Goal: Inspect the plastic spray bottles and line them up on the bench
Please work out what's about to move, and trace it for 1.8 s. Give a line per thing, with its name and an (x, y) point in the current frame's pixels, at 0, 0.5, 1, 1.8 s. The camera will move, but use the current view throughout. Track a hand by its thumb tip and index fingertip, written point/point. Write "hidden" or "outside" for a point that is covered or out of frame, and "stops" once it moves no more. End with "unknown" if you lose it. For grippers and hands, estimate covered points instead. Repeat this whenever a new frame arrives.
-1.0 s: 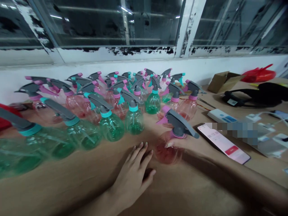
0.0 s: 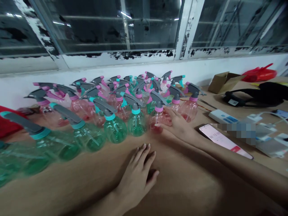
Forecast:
pink spray bottle with grey trigger head: (174, 108) (174, 108) (173, 110) (186, 138)
left hand: (154, 171)/(155, 155) (153, 170)/(155, 154) (153, 167)/(155, 151) (175, 159)/(167, 135)
right hand: (157, 124)/(162, 108) (167, 115)/(166, 105) (178, 104)/(182, 98) (185, 136)/(187, 123)

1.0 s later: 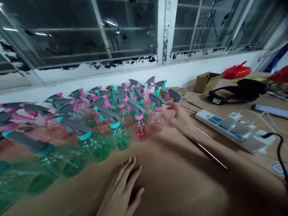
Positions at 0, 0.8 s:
pink spray bottle with grey trigger head: (157, 119) (170, 150)
left hand: (140, 187)/(141, 167) (162, 175)/(151, 149)
right hand: (161, 113)/(165, 105) (167, 150)/(171, 133)

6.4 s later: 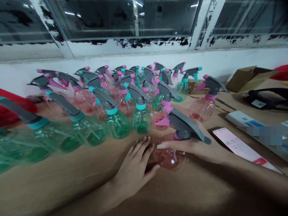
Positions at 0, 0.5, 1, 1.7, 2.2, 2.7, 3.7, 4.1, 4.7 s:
pink spray bottle with grey trigger head: (173, 151) (173, 152) (174, 152) (177, 151) (175, 149) (175, 149) (176, 149) (178, 147) (176, 145)

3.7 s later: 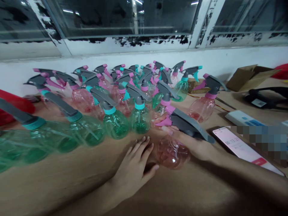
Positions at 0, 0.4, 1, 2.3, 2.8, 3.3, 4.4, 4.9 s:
pink spray bottle with grey trigger head: (175, 150) (177, 148) (175, 146) (175, 145) (175, 145) (178, 145) (176, 143) (176, 143)
right hand: (165, 130)/(158, 127) (167, 126)/(163, 125) (166, 125)/(159, 121) (166, 125)/(159, 121) (166, 126)/(161, 124) (171, 125)/(168, 125) (168, 124)/(165, 120) (168, 124)/(164, 120)

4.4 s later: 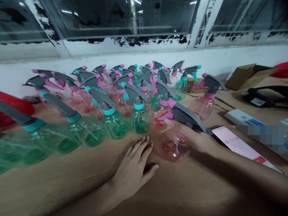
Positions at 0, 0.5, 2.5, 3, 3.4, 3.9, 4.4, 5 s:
pink spray bottle with grey trigger head: (176, 143) (175, 143) (177, 147) (197, 125) (183, 110) stops
pink spray bottle with grey trigger head: (202, 107) (202, 107) (202, 107) (202, 107) (202, 107) (202, 107) (201, 104) (220, 139)
left hand: (156, 165)/(153, 146) (156, 165)/(153, 146) (155, 164)/(152, 145) (157, 168)/(156, 150) (163, 173)/(166, 155) (168, 174)/(173, 156) (181, 169)/(191, 152) (192, 168)/(195, 141)
right hand: (167, 124)/(164, 120) (167, 124)/(163, 120) (175, 146)/(172, 130) (193, 123)/(194, 111) (182, 104)/(186, 97) (188, 107)/(196, 90) (210, 94)/(212, 90) (231, 122)/(229, 120)

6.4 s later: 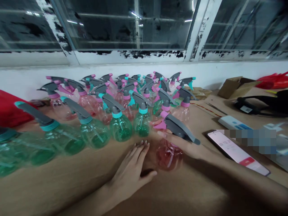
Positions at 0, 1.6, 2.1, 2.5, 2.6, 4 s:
right hand: (161, 134)/(153, 130) (161, 136)/(155, 130) (162, 137)/(155, 132) (164, 134)/(160, 134) (164, 134)/(159, 133) (163, 135)/(156, 127)

